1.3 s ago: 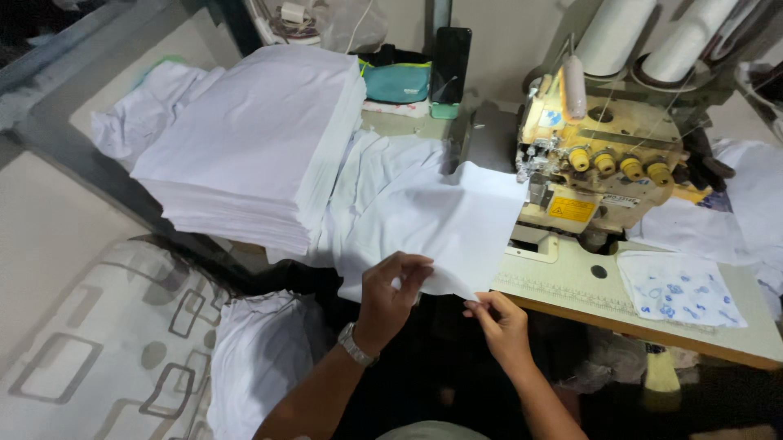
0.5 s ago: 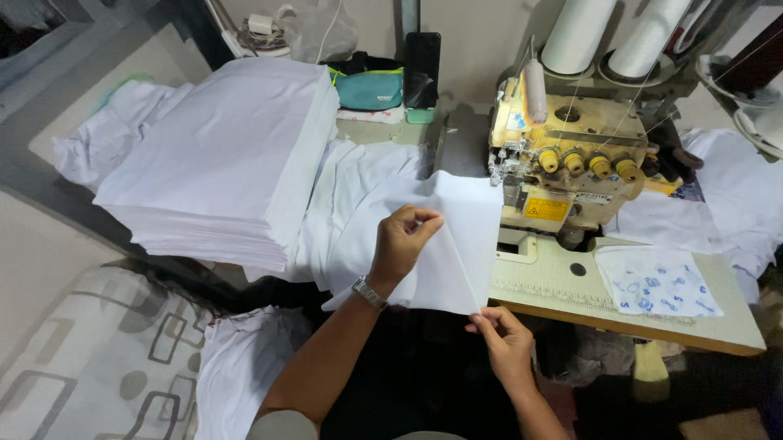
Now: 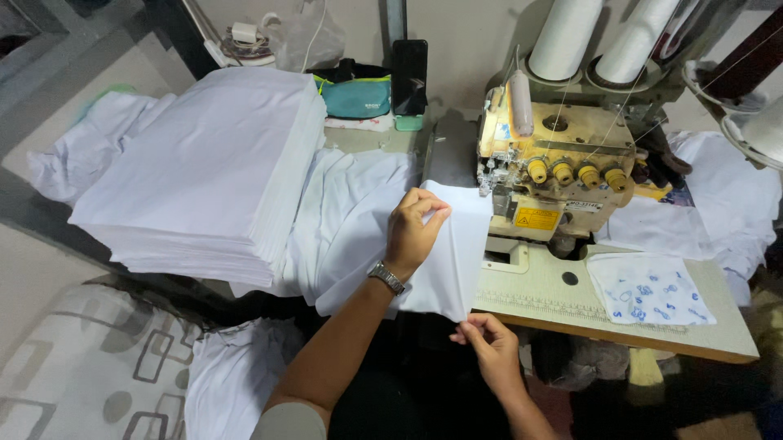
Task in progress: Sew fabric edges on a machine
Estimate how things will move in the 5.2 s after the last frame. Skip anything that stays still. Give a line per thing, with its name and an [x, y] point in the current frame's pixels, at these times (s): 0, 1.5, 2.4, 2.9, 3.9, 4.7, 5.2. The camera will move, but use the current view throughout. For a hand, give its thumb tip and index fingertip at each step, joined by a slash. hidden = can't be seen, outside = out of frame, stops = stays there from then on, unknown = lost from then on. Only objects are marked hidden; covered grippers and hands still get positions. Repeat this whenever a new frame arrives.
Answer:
white fabric piece: [428, 254] [429, 252] [426, 236] [426, 218] [438, 177] [444, 160] [443, 163]
left hand: [447, 209]/[445, 209] [449, 207]/[449, 206] [458, 198]/[450, 200] [461, 206]/[451, 198] [460, 185]/[449, 166] [455, 166]/[435, 156] [441, 160]/[428, 160]
right hand: [465, 324]/[462, 322] [464, 328]/[462, 324] [469, 292]/[470, 292] [474, 270]/[476, 266] [484, 218]/[487, 214] [471, 264]/[470, 262] [457, 271]/[458, 271]

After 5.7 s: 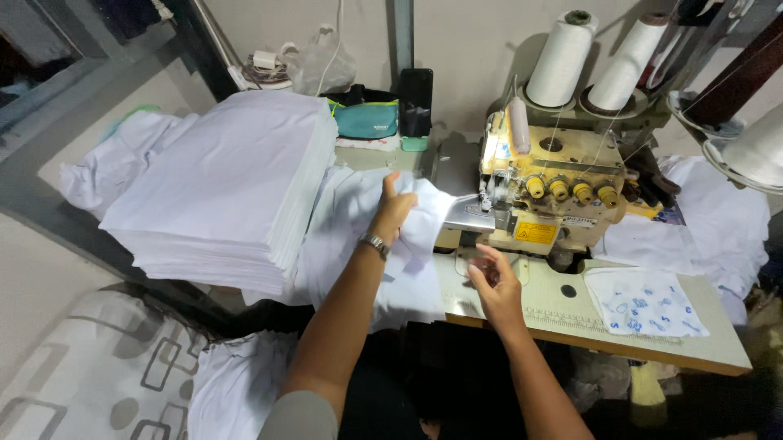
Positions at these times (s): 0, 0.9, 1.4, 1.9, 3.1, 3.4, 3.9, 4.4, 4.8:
white fabric piece: [414, 220] [467, 264] [426, 290] [418, 304] [403, 318] [407, 272] [414, 275] [429, 274] [429, 277]
left hand: [414, 202]/[397, 175] [450, 261]/[450, 256] [415, 252]/[422, 243] [405, 288]/[460, 272] [317, 238]/[332, 225] [342, 197]/[345, 179] [464, 244]/[465, 218] [465, 232]/[467, 211] [465, 229]/[468, 208]
right hand: [469, 269]/[474, 247] [502, 232]/[504, 224] [428, 321]/[458, 281] [422, 299]/[440, 218] [518, 253]/[545, 232] [479, 216]/[488, 210] [479, 248]/[500, 232] [482, 266]/[492, 262] [478, 268]/[485, 263]

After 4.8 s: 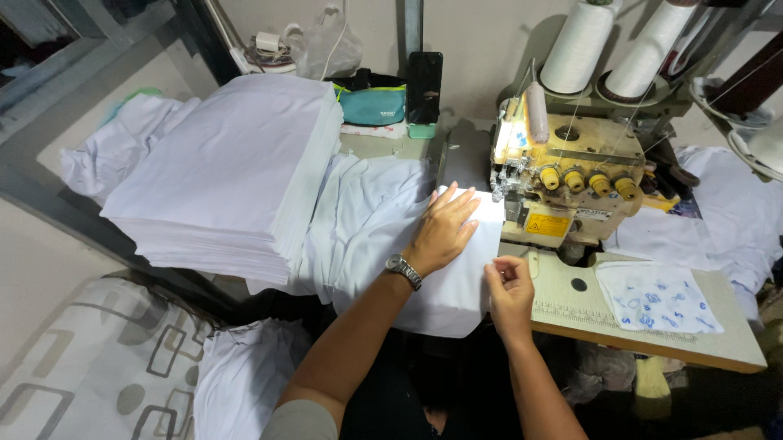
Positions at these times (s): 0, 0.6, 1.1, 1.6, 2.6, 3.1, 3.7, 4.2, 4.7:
white fabric piece: [440, 271] [427, 270] [427, 276] [421, 264] [442, 257] [443, 256] [443, 255] [445, 248] [445, 235]
left hand: [478, 223]/[482, 201] [461, 409]/[463, 375] [413, 375]/[425, 371] [392, 311]/[393, 310] [458, 213]/[457, 216] [466, 211]/[465, 209] [465, 211]/[465, 209] [466, 202]/[466, 201] [470, 192]/[462, 199]
right hand: [491, 264]/[499, 258] [447, 363]/[441, 349] [464, 354]/[453, 338] [468, 326]/[465, 324] [478, 322]/[476, 322] [479, 325]/[475, 321] [480, 328]/[476, 325] [483, 316]/[480, 315] [490, 288]/[486, 288]

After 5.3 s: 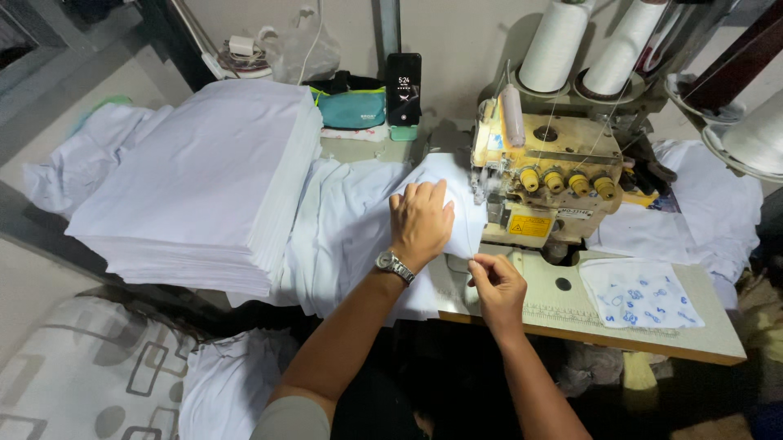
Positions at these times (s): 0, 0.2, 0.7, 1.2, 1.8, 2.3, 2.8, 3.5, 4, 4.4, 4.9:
white fabric piece: [431, 218] [433, 208] [438, 191] [438, 183] [436, 175] [438, 174] [436, 176] [416, 236] [458, 258] [460, 262] [444, 301]
left hand: [451, 205]/[445, 188] [451, 206]/[446, 195] [445, 199]/[442, 182] [443, 189]/[435, 178] [442, 178]/[428, 178] [436, 174]/[423, 181] [428, 169]/[420, 174] [407, 222]/[384, 204] [440, 279]/[435, 268] [445, 252]/[438, 252] [469, 328]/[448, 277]
right hand: [472, 263]/[471, 258] [475, 253]/[474, 248] [477, 235]/[478, 230] [481, 221]/[478, 212] [472, 265]/[473, 252] [461, 277]/[460, 273] [463, 277]/[461, 273] [459, 260]/[465, 229] [496, 233]/[497, 225] [501, 237]/[500, 228] [472, 301]/[462, 292]

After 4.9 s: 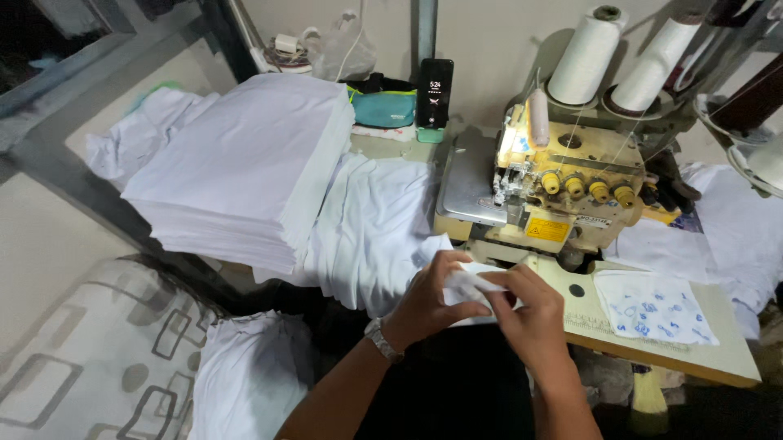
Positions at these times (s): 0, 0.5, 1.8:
white fabric piece: [462, 284] [416, 314] [377, 239]
left hand: [484, 311]/[467, 263] [311, 294]/[316, 279] [399, 213]/[399, 196]
right hand: [488, 288]/[480, 278] [504, 338]/[504, 330] [456, 286]/[456, 279]

